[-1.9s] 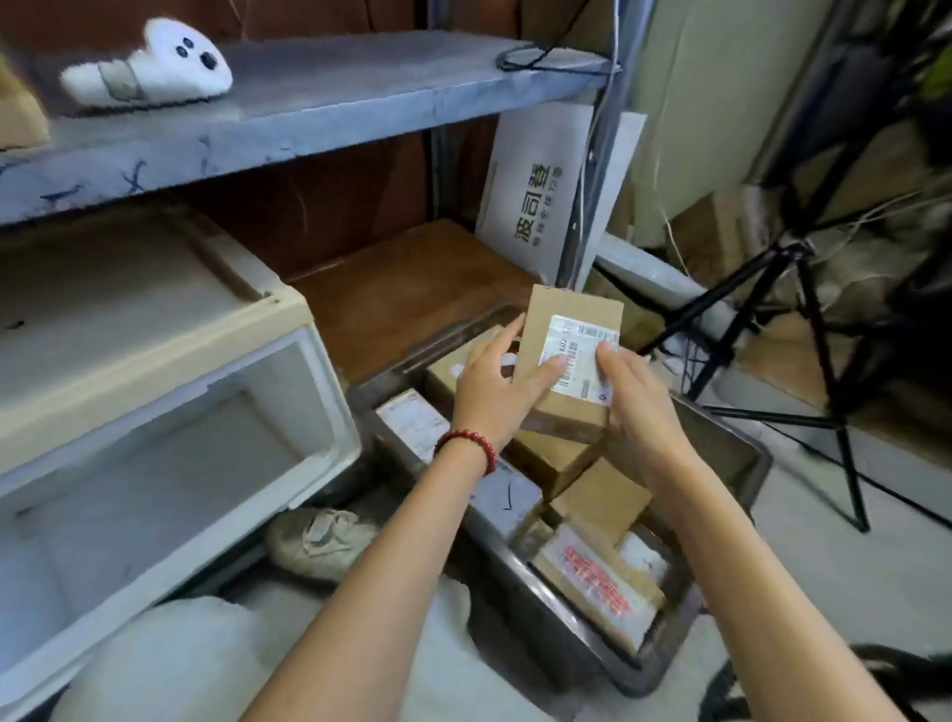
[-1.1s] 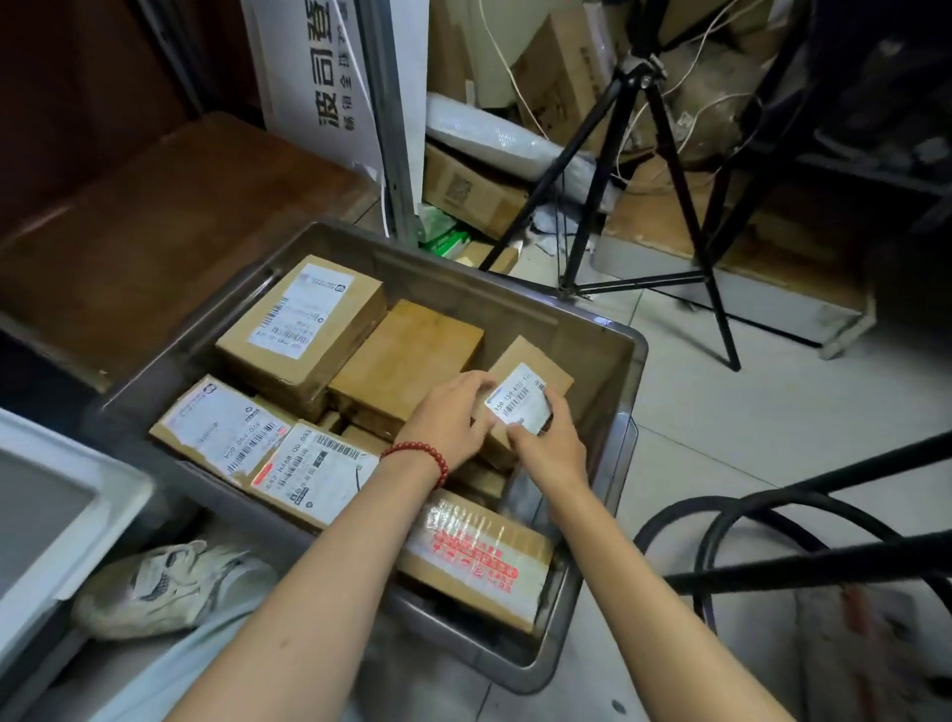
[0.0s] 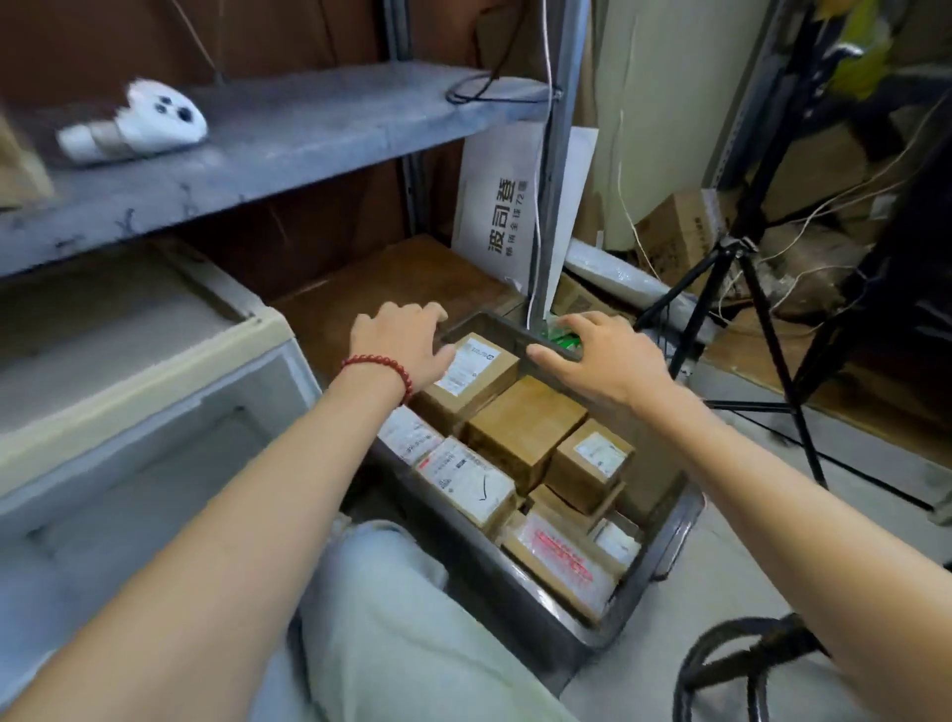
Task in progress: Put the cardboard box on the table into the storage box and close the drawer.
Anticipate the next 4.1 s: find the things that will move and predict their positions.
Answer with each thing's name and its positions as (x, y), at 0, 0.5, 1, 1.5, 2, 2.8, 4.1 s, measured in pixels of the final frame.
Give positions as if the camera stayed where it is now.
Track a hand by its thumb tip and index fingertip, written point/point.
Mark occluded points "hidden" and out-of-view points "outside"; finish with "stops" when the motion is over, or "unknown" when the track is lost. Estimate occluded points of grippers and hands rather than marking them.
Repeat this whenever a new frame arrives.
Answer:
large taped cardboard box with Chinese label: (19, 170) (19, 170) (19, 170) outside outside (211, 399) (201, 386)
left hand: (457, 340)/(446, 308) outside outside outside outside outside (55, 591)/outside
right hand: (526, 345)/(553, 319) (122, 78)/(192, 0) outside outside outside (282, 236)/(286, 265) (342, 307)/(376, 389)

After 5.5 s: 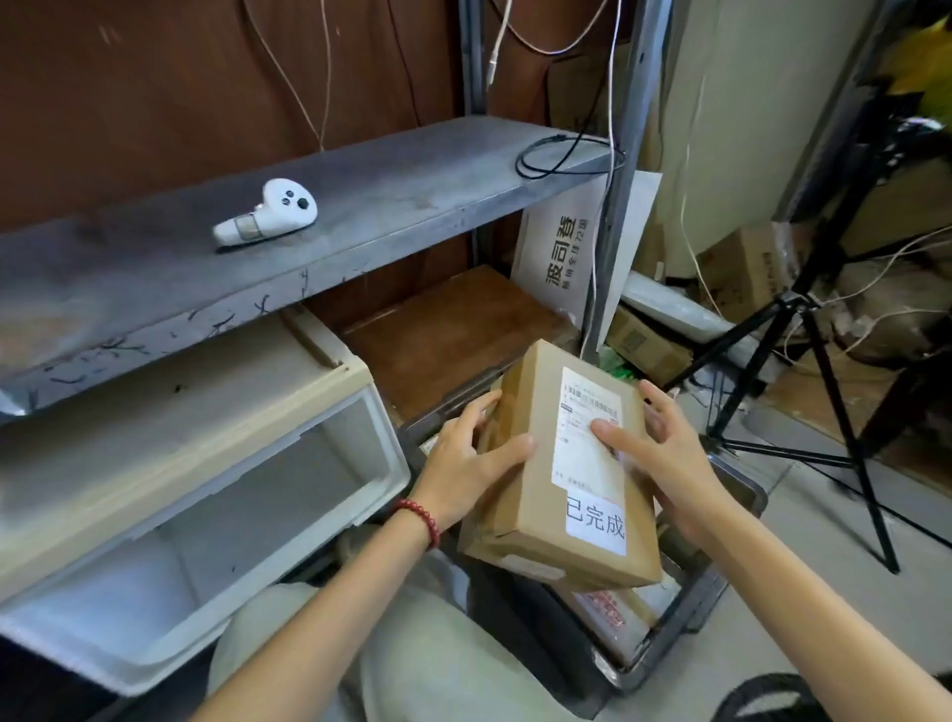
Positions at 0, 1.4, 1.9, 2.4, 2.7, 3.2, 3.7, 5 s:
large taped cardboard box with Chinese label: (562, 469) (632, 507) (598, 508) stops
translucent ribbed plastic drawer door: (201, 503) (201, 503) (201, 503) (201, 503) (201, 503) (201, 503) (113, 545) (165, 719)
left hand: (541, 437)/(511, 388) (585, 514)/(567, 469) (485, 481)/(463, 442) (207, 542)/(173, 506) (167, 545)/(140, 513) (151, 532)/(129, 516) (141, 530)/(132, 521) (226, 648)/(197, 615)
right hand: (597, 427)/(638, 380) (626, 473)/(632, 456) (553, 449)/(563, 409) (305, 468)/(300, 430) (277, 471)/(262, 441) (259, 464)/(251, 444) (245, 453)/(249, 444) (323, 571)/(304, 535)

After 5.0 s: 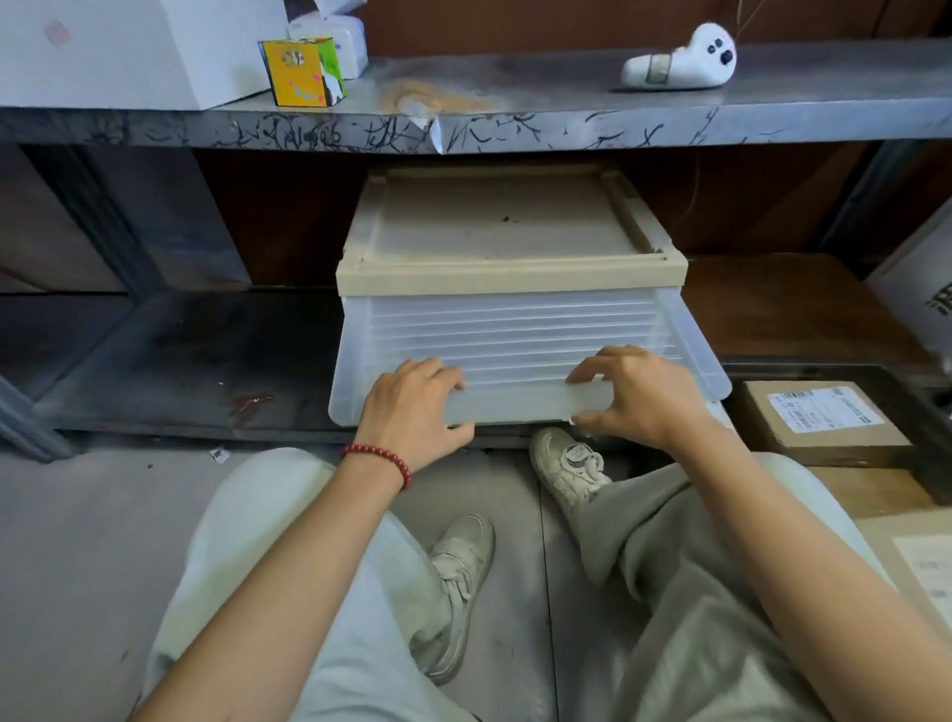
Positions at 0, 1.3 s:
left hand: (473, 416)/(463, 379) (464, 442)/(456, 409)
right hand: (571, 413)/(566, 374) (518, 436)/(534, 402)

